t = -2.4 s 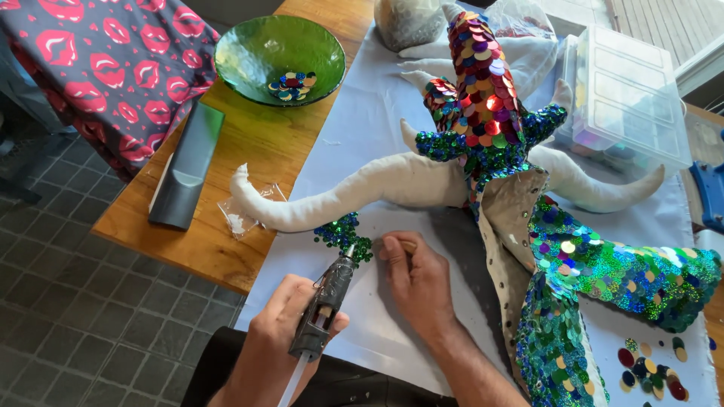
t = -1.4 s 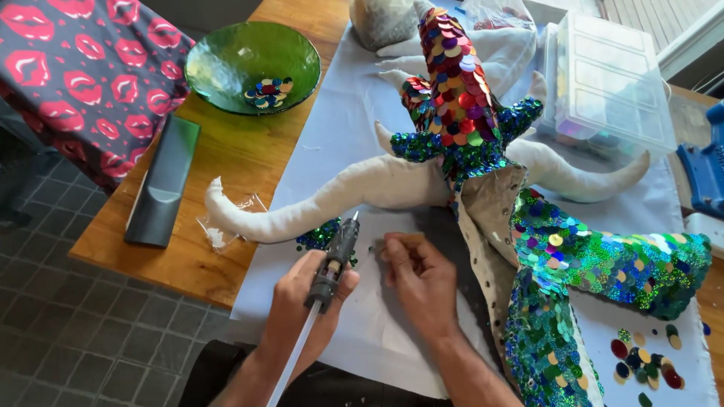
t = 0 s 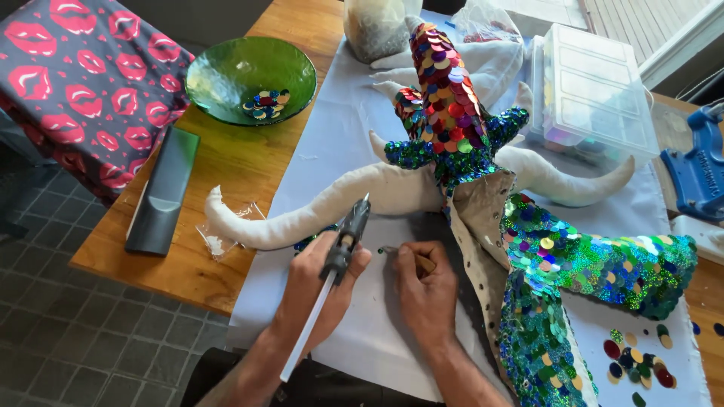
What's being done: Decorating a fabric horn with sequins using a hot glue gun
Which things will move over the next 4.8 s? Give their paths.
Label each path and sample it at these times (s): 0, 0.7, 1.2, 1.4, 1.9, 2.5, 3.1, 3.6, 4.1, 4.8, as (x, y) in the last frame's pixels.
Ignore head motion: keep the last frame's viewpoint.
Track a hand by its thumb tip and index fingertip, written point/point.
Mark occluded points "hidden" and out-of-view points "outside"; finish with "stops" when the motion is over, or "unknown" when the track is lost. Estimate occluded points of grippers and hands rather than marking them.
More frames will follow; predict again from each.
dark gray hot glue gun: (345, 241) (338, 258) (341, 257) (339, 255) (336, 256) (335, 256) (368, 243) (385, 218) (386, 211) (386, 209)
thin wooden stick: (416, 260) (412, 253) (415, 259) (411, 260) (401, 265) (394, 258) (412, 243) (413, 225) (414, 222) (413, 220)
small green sequin: (381, 250) (381, 247) (379, 249) (379, 252) (377, 253) (379, 246) (407, 224) (410, 208) stops
left hand: (366, 255)/(349, 258) (355, 269)/(346, 272) (357, 269)/(349, 268) (356, 268)/(348, 267) (353, 270)/(346, 269) (353, 270)/(345, 269) (383, 255)/(366, 252) (393, 230)/(377, 226) (376, 225)/(371, 217) (374, 222)/(368, 220)
right hand: (402, 250)/(401, 256) (401, 246)/(399, 253) (403, 247)/(402, 255) (398, 253)/(400, 262) (388, 261)/(391, 266) (396, 264)/(394, 266) (418, 246)/(408, 245) (420, 230)/(409, 229) stops

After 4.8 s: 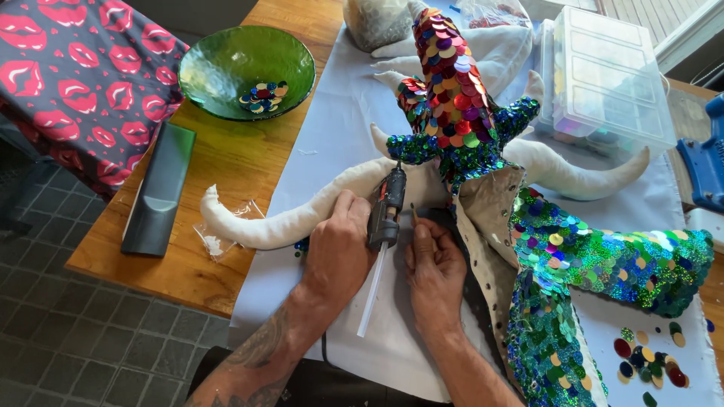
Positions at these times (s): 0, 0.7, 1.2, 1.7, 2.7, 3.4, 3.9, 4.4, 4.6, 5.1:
dark gray hot glue gun: (387, 208) (373, 218) (363, 226) (363, 226) (285, 311) (278, 312) (278, 310) (284, 301) (289, 296) (278, 300)
thin wooden stick: (415, 218) (403, 184) (402, 177) (405, 181) (381, 257) (367, 241) (359, 233) (377, 229) (359, 233) (364, 238)
small green sequin: (412, 205) (400, 168) (399, 161) hidden hidden hidden hidden hidden hidden hidden
left hand: (374, 221)/(368, 219) (373, 223)/(366, 218) (384, 228)/(356, 233) (385, 229)/(358, 232) (309, 309)/(294, 300) (299, 311)/(282, 307) (299, 312)/(284, 303) (303, 307)/(289, 304) (307, 302)/(290, 308) (299, 302)/(284, 309)
right hand: (421, 229)/(412, 225) (408, 192)/(397, 186) (404, 188)/(399, 184) (407, 190)/(399, 184) (370, 259)/(363, 251) (352, 240)/(345, 236) (346, 234)/(338, 227) (370, 227)/(361, 226) (360, 235)/(352, 232) (350, 240)/(343, 234)

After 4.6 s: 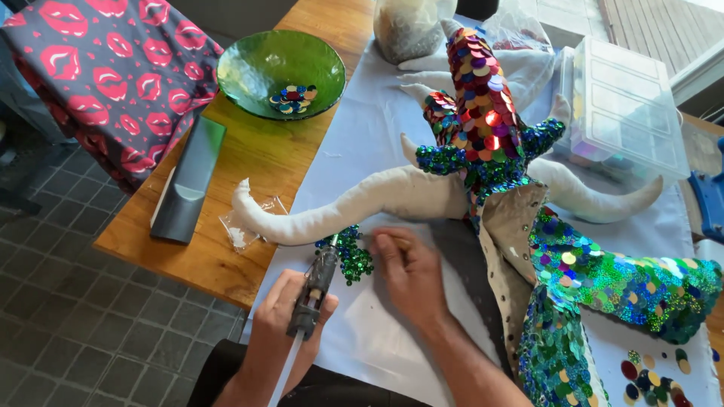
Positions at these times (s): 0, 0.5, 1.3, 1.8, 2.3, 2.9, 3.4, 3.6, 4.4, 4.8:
dark gray hot glue gun: (315, 291) (304, 294) (315, 284) (320, 293) (325, 278) (421, 370) (410, 227) (416, 223) (412, 216) (412, 216)
thin wooden stick: (382, 236) (387, 242) (396, 249) (390, 244) (413, 245) (451, 228) (445, 211) (444, 207) (443, 202) (440, 196)
small blue-green sequin: hidden hidden hidden hidden (372, 238) (441, 202) (439, 189) (439, 185) (440, 183) (436, 178)
left hand: (333, 298)/(314, 303) (325, 297)/(308, 304) (334, 295)/(312, 303) (340, 299)/(327, 301) (349, 287)/(336, 283) (410, 382)/(402, 387) (404, 234)/(405, 231) (410, 233)/(412, 225) (403, 232)/(405, 226) (400, 229)/(405, 224)
right hand: (384, 239)/(375, 234) (375, 242)/(367, 236) (388, 248)/(377, 244) (382, 245)/(373, 241) (404, 242)/(394, 239) (449, 245)/(459, 222) (455, 231)/(457, 210) (451, 229)/(455, 205) (451, 227)/(454, 203) (449, 221)/(451, 198)

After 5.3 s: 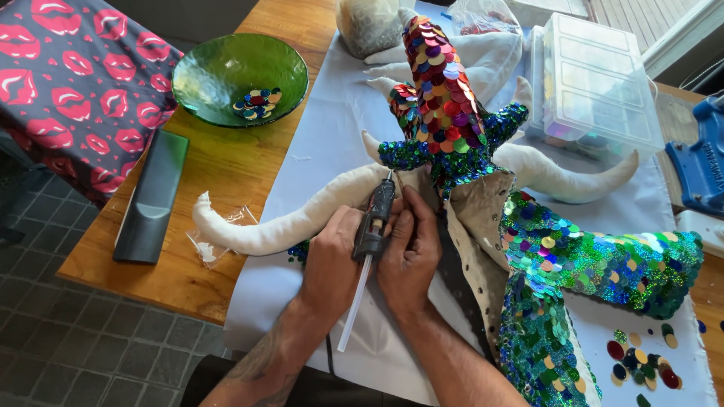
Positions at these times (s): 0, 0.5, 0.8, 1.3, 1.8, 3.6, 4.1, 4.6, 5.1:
dark gray hot glue gun: (376, 218) (378, 218) (373, 221) (368, 233) (366, 235) (292, 339) (273, 316) (271, 317) (285, 346)
thin wooden stick: (402, 188) (400, 186) (401, 186) (403, 187) (402, 185) (475, 331) (373, 271) (371, 270) (406, 277)
left hand: (367, 236)/(369, 229) (368, 241)/(369, 229) (367, 237)/(365, 232) (363, 237)/(362, 242) (369, 240)/(362, 244) (313, 342)/(309, 330) (295, 318)/(298, 306) (292, 319)/(293, 308) (308, 352)/(311, 337)
right hand: (413, 213)/(412, 188) (410, 211)/(407, 185) (411, 214)/(407, 189) (412, 213)/(409, 187) (412, 214)/(410, 187) (459, 334)/(449, 335) (360, 271)/(353, 272) (358, 271)/(353, 272) (399, 273)/(391, 279)

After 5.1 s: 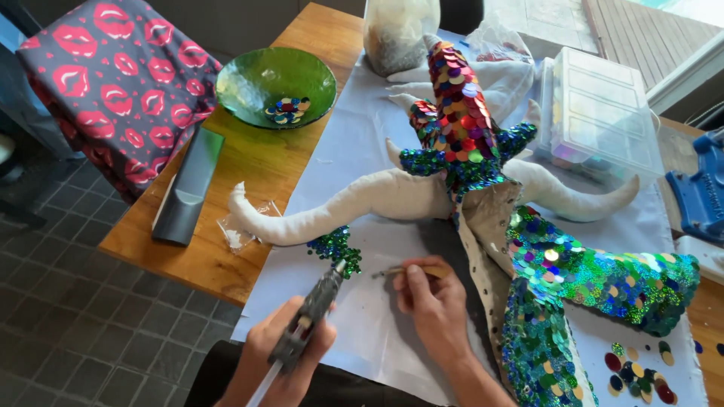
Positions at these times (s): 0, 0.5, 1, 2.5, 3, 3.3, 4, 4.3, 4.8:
dark gray hot glue gun: (309, 318) (488, 312) (581, 200) (566, 180) (570, 189) (563, 194) (559, 203) (561, 204) (527, 240)
thin wooden stick: (419, 270) (655, 276) (610, 158) (583, 150) (577, 150) (579, 149) (575, 150) (573, 152) (620, 162)
small green sequin: (376, 275) (466, 215) (570, 146) (545, 143) (542, 143) (544, 141) hidden hidden hidden
left hand: (330, 323)/(332, 313) (497, 316)/(494, 286) (552, 188)/(539, 194) (529, 177)/(523, 186) (539, 179)/(526, 191) (531, 188)/(523, 201) (535, 192)/(524, 210) (528, 197)/(523, 213) (538, 265)/(514, 223)
right hand: (412, 266)/(405, 271) (626, 265)/(613, 259) (613, 154)/(607, 153) (584, 146)/(576, 144) (579, 147)/(569, 143) (581, 148)/(572, 143) (577, 148)/(567, 144) (579, 151)/(572, 148) (611, 151)/(602, 159)

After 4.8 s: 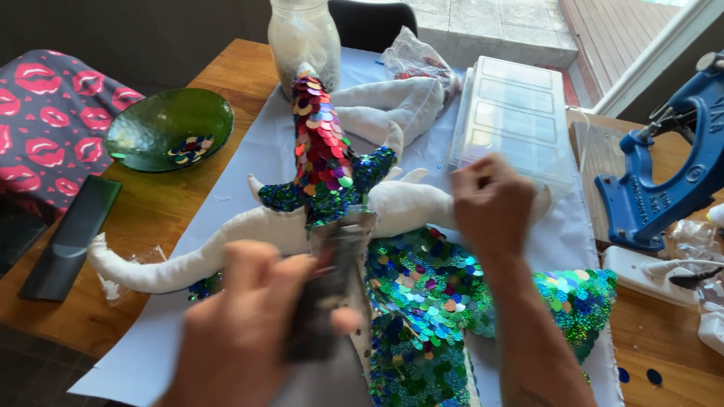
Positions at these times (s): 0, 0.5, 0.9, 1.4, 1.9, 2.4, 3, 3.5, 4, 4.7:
dark gray hot glue gun: (328, 285) (145, 366) (117, 365) (139, 358) (90, 398) (365, 277) (419, 212) (418, 205) (418, 204) (415, 231)
thin wooden stick: (481, 181) (323, 312) (244, 311) (231, 312) (273, 302) (457, 185) (460, 170) (450, 171) (448, 174) (442, 173)
small blue-green sequin: hidden hidden hidden hidden (227, 311) (429, 177) (422, 159) (415, 164) (410, 166) (405, 163)
left hand: (348, 312)/(306, 268) (171, 380)/(154, 353) (128, 391)/(139, 352) (159, 367)/(149, 353) outside/(114, 365) (327, 272)/(339, 261) (382, 206)/(379, 214) (381, 197)/(379, 214) (380, 198)/(380, 214) (376, 223)/(372, 228)
right hand: (470, 169)/(465, 179) (322, 316)/(309, 316) (229, 311)/(225, 314) (215, 315)/(214, 312) (270, 297)/(261, 298) (472, 189)/(463, 182) (462, 165)/(454, 164) (453, 167)/(447, 167) (450, 169)/(441, 170) (444, 169)/(435, 168)

